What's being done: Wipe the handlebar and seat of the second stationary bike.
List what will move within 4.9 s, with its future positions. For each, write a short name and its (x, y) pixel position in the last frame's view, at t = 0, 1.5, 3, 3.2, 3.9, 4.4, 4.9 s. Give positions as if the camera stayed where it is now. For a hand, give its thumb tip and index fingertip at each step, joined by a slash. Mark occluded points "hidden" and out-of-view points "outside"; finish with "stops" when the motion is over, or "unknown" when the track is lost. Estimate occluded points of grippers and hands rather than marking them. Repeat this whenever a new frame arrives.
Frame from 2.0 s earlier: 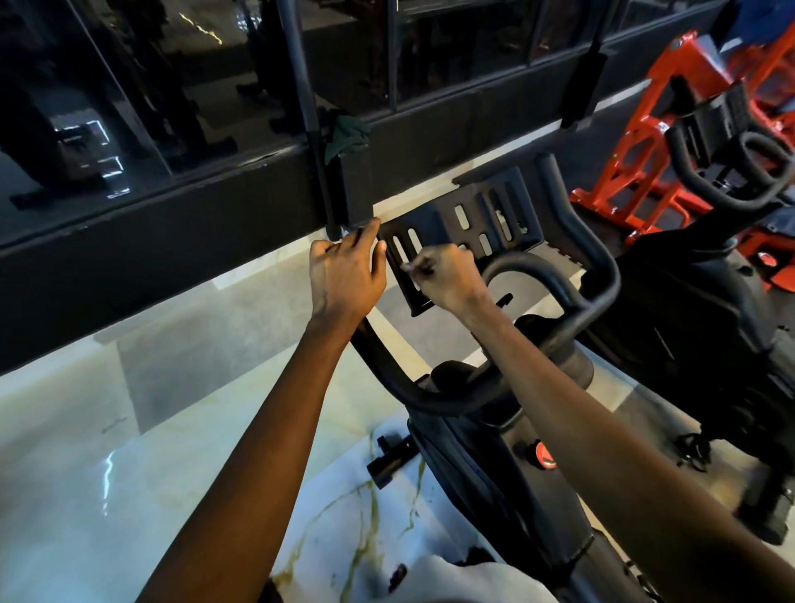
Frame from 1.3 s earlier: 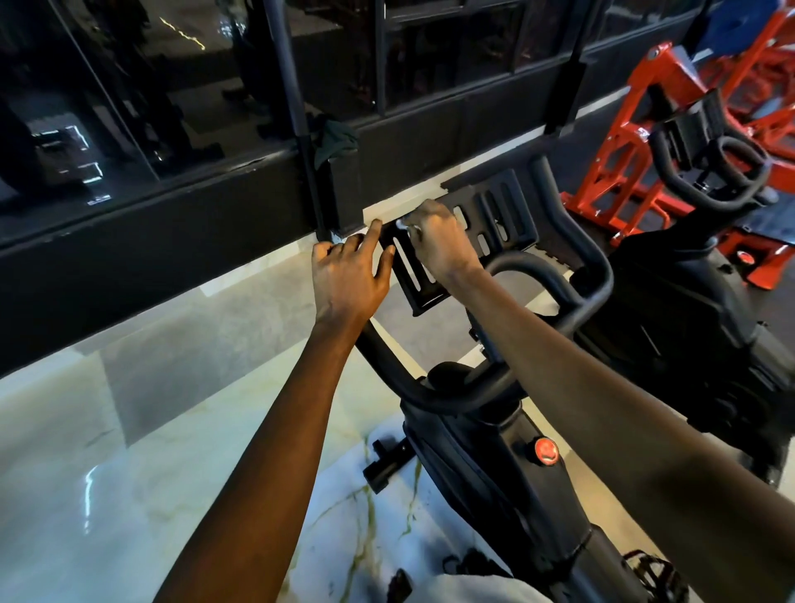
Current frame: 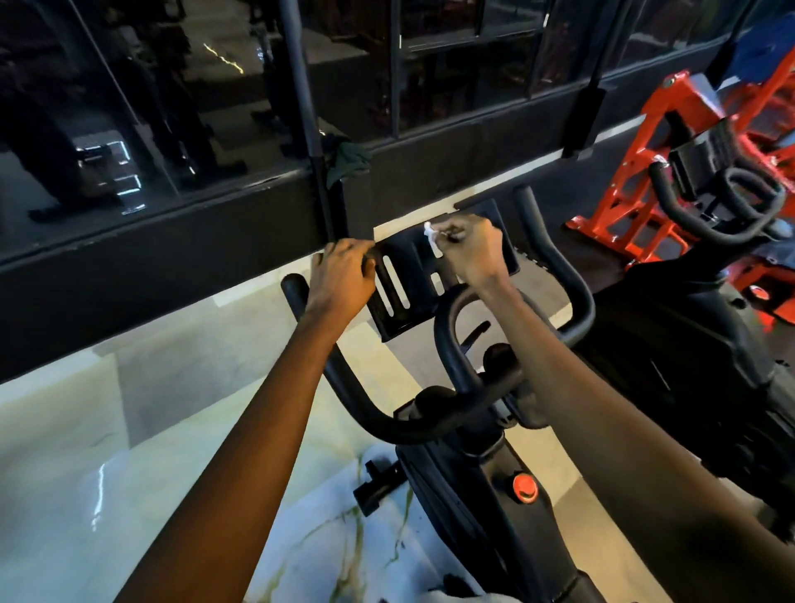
small white wipe: (430, 231) (406, 228) (455, 269) (465, 247) (473, 268) (455, 220) (466, 216)
left hand: (370, 261)/(371, 243) (396, 251)/(380, 233) (414, 240)/(414, 219) (417, 236)/(417, 219) (435, 233)/(433, 213) (442, 233)/(431, 212) (444, 233)/(433, 211)
right hand: (440, 235)/(434, 226) (417, 236)/(409, 230) (464, 273)/(454, 271) (466, 246)/(465, 246) (478, 275)/(472, 272) (468, 228)/(459, 226) (480, 222)/(469, 223)

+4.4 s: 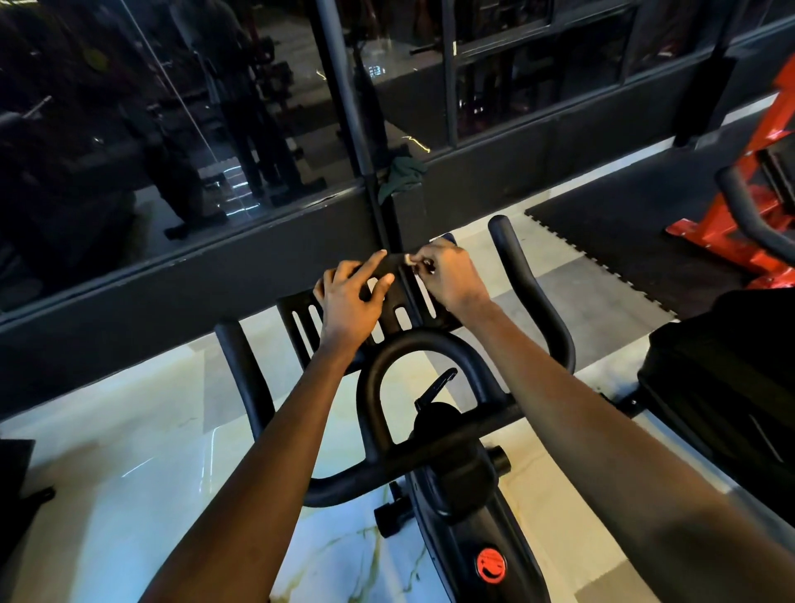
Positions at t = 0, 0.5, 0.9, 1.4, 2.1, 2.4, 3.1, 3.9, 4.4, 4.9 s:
small white wipe: (410, 260) (423, 255) (437, 300) (448, 315) (449, 276) (445, 319) (477, 394) (465, 474) outside hidden
left hand: (385, 276)/(379, 253) (386, 277)/(380, 252) (392, 282)/(380, 251) (396, 300)/(371, 257) (404, 349)/(401, 324) (383, 373)/(379, 336) (404, 452)/(411, 408) (409, 462)/(425, 419) (527, 457)/(550, 432) outside
right hand: (424, 268)/(415, 265) (438, 261)/(428, 262) (449, 309)/(441, 304) (460, 311)/(448, 311) (465, 293)/(459, 285) (455, 325)/(447, 316) (492, 420)/(472, 398) (467, 491)/(464, 472) outside unknown

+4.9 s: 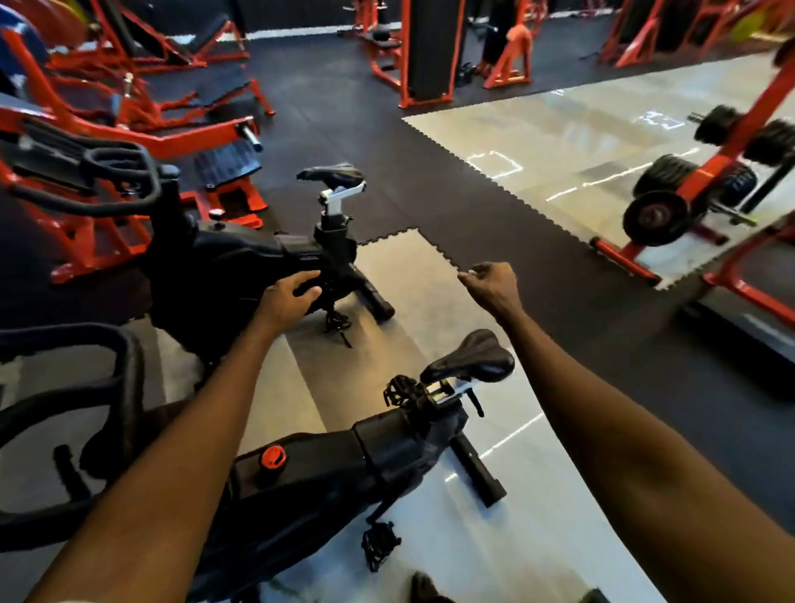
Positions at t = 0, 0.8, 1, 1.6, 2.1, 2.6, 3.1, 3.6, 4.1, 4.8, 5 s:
small white wipe: (471, 274) (525, 341) (497, 347) (449, 361) (431, 367) (476, 358) (507, 360) (496, 371) (493, 357) (496, 345) (478, 351)
left hand: (321, 293)/(322, 278) (426, 334)/(428, 326) (426, 351)/(429, 347) (426, 367)/(432, 365) (406, 366)/(411, 367) (442, 368)/(441, 362) (455, 367)/(449, 353) (452, 371)/(447, 356) (460, 363)/(446, 359) (460, 364)/(443, 359) (460, 365)/(420, 368)
right hand: (461, 275)/(474, 275) (517, 343)/(522, 344) (498, 347)/(499, 349) (455, 363)/(454, 361) (432, 370)/(434, 367) (478, 363)/(477, 362) (512, 365)/(510, 363) (500, 373)/(502, 373) (494, 363)/(491, 360) (500, 353)/(494, 347) (495, 367)/(480, 355)

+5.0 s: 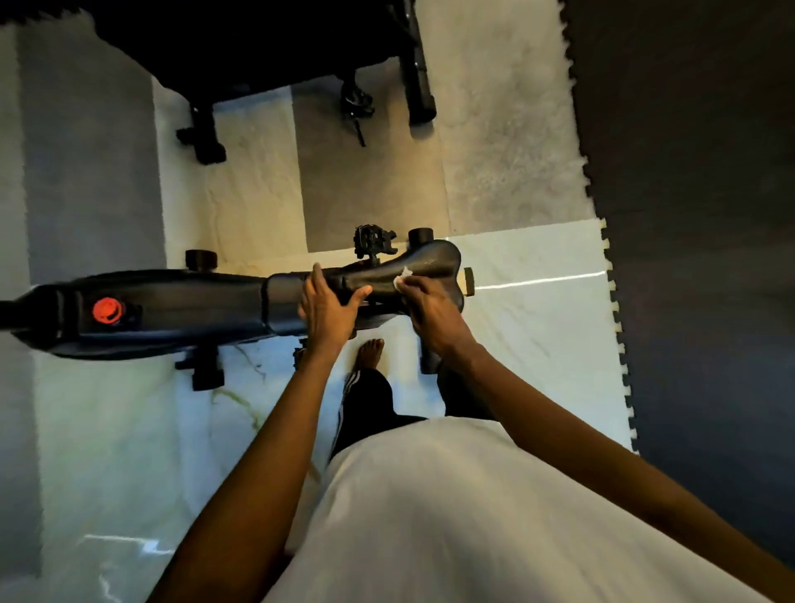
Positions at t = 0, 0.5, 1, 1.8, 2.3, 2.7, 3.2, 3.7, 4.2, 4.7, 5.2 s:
small white wipe: (402, 279) (430, 290) (439, 257) (444, 284) (402, 267) (442, 239) (417, 247) (377, 272) (429, 255) (446, 259) (366, 293)
left hand: (367, 287)/(318, 266) (377, 290)/(367, 298) (410, 302)/(389, 298) (430, 320)/(414, 317) (442, 296)/(411, 303) (440, 294)/(405, 307) (440, 299)/(411, 315) (446, 306)/(421, 324) (444, 313)/(422, 322) (443, 301)/(419, 318) (450, 308)/(415, 320)
right hand: (411, 310)/(402, 284) (445, 302)/(432, 291) (448, 271)/(439, 262) (455, 287)/(443, 286) (421, 266)/(402, 269) (450, 235)/(444, 239) (429, 236)/(419, 243) (383, 264)/(377, 268) (436, 247)/(429, 252) (453, 252)/(445, 261) (374, 280)/(365, 290)

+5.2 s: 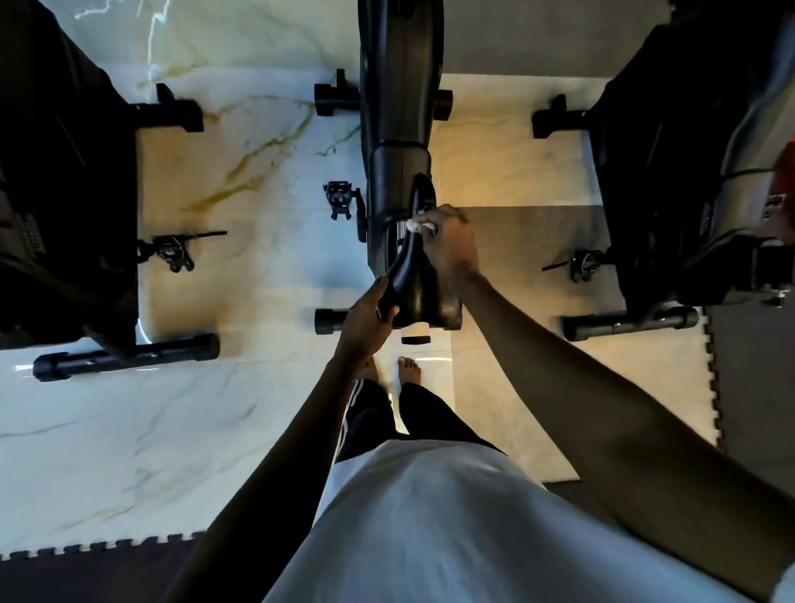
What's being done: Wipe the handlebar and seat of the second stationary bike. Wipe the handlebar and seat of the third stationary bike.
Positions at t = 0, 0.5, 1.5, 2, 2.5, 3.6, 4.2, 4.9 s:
small white wipe: (415, 225) (418, 278) (418, 171) (444, 269) (429, 303) (561, 270) outside outside
left hand: (394, 310)/(384, 276) (394, 301)/(389, 272) (408, 279)/(392, 257) unknown
right hand: (428, 234)/(419, 225) (434, 289)/(425, 275) (433, 179)/(422, 179) (454, 276)/(451, 274) (442, 311)/(431, 304) (572, 273)/(568, 264) outside outside

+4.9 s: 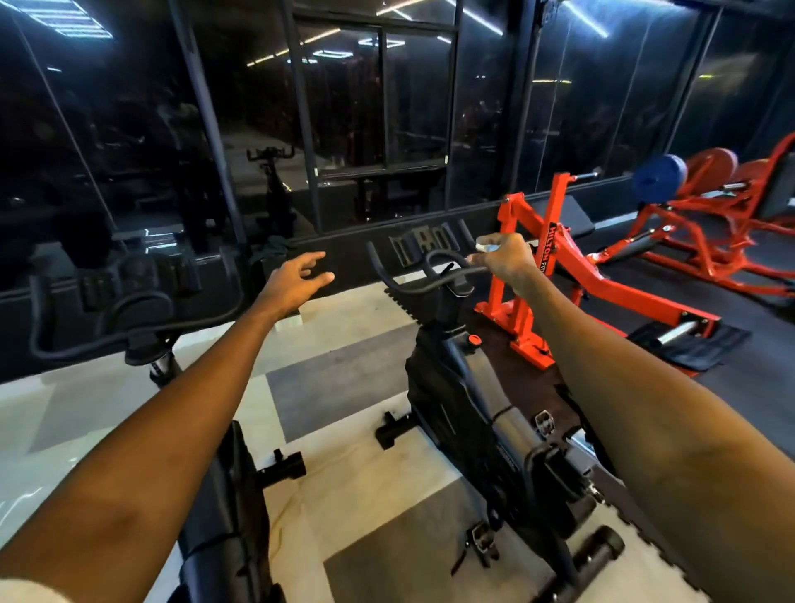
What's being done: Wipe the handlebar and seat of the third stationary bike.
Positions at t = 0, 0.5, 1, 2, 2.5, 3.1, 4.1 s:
small white wipe: (487, 247) (478, 227) (452, 235) (430, 281) (422, 282) (427, 282) (411, 285)
left hand: (332, 277)/(325, 256) (364, 239)/(357, 224) (379, 238)/(376, 228) (397, 289)/(401, 284) (397, 290)/(402, 285) (397, 290)/(402, 285) (390, 290)/(399, 283)
right hand: (468, 259)/(479, 244) (463, 233)/(471, 225) (444, 239)/(447, 234) (430, 284)/(429, 281) (422, 286)/(420, 282) (429, 282)/(428, 279) (409, 289)/(410, 285)

